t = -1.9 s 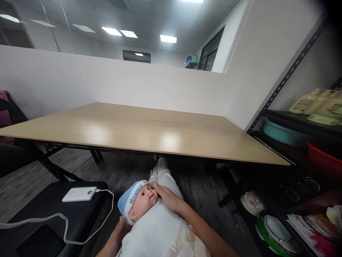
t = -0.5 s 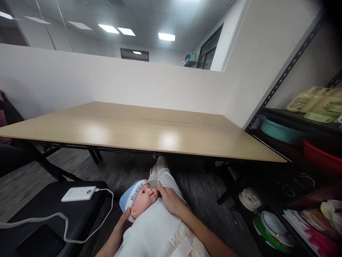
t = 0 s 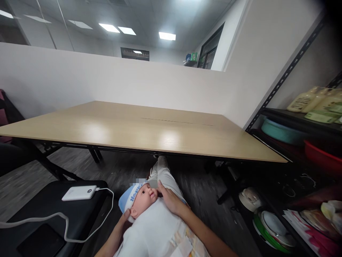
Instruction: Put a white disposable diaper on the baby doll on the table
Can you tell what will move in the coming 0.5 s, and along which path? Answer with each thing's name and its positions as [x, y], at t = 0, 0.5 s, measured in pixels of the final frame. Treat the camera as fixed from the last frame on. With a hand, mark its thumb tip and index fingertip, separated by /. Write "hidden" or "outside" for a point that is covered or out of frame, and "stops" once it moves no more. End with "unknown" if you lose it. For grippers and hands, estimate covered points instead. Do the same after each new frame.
left hand: [133, 198]/[140, 196] [126, 193]/[140, 189]

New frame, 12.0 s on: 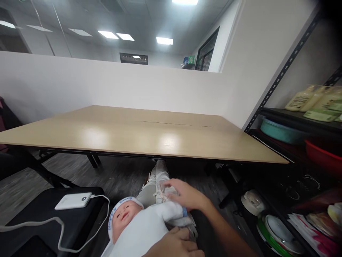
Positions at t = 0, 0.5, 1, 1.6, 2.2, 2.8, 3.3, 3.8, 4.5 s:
baby doll in white outfit: hidden [140, 238] [140, 237] [166, 232] [172, 164] [165, 135] [164, 125] [165, 122] [165, 122]
right hand: [168, 195]/[161, 186] [167, 229]/[151, 209] [166, 220]/[159, 214] [185, 191]/[185, 178] [194, 157]/[195, 153] [181, 136]/[185, 137] [179, 127]/[180, 125] [179, 125]/[182, 124] [183, 127]/[186, 125]

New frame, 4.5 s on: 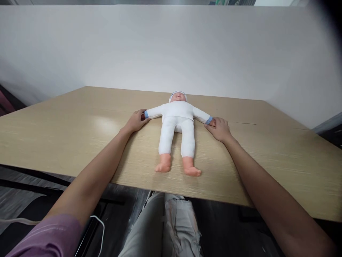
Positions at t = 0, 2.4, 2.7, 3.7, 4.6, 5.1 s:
baby doll in white outfit: [177, 118] [174, 116] [174, 116] [176, 119] [175, 101] [172, 101]
white disposable diaper: [181, 227] [175, 203] [172, 199] [170, 195] [178, 156] [177, 151]
right hand: [205, 125]/[210, 120] [174, 203]/[173, 179] [168, 199]/[164, 174] [169, 198]/[166, 173] [169, 130]/[169, 122] unknown

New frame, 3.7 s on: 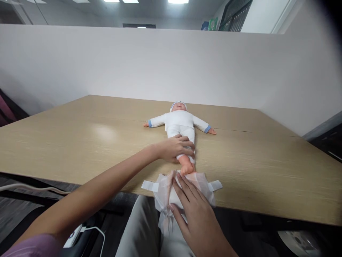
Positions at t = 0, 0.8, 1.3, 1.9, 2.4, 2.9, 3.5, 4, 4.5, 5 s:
baby doll in white outfit: [180, 128] [180, 114] [177, 115] [178, 123] [178, 125] [178, 124] [177, 129] stops
white disposable diaper: [175, 202] [180, 163] [180, 159] [180, 153] [180, 153] [180, 153] [179, 153] [180, 138] [179, 136] [178, 136]
left hand: [184, 159]/[194, 158] [192, 120]/[194, 114] [189, 123]/[189, 118] [178, 146]/[186, 138] [159, 153]/[171, 146] [161, 151]/[172, 147] [164, 157]/[170, 156] [169, 126]/[168, 131] [174, 120]/[173, 126] [172, 117]/[166, 126]
right hand: [175, 204]/[171, 180] [172, 138]/[172, 131] unknown

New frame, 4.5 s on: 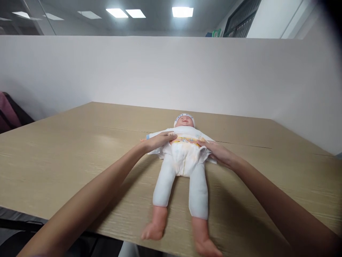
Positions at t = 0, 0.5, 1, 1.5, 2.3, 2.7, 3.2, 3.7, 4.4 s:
white disposable diaper: [185, 154] [183, 155] [183, 155] [183, 161] [184, 160] [183, 160] [182, 156] [178, 159] [179, 161]
left hand: [179, 136]/[178, 142] [176, 132]/[169, 141] [167, 129]/[166, 132] [206, 155]/[203, 146] [207, 159]/[204, 137] [202, 159]/[204, 131] [168, 141]/[167, 142] [161, 142]/[156, 143] [158, 137]/[149, 145]
right hand: [195, 140]/[192, 146] [211, 150]/[209, 140] [211, 156]/[212, 155] [207, 162]/[216, 164] [195, 141]/[202, 150] [201, 153]/[194, 145] [198, 158]/[192, 144] [167, 145]/[172, 142] [167, 148]/[164, 155]

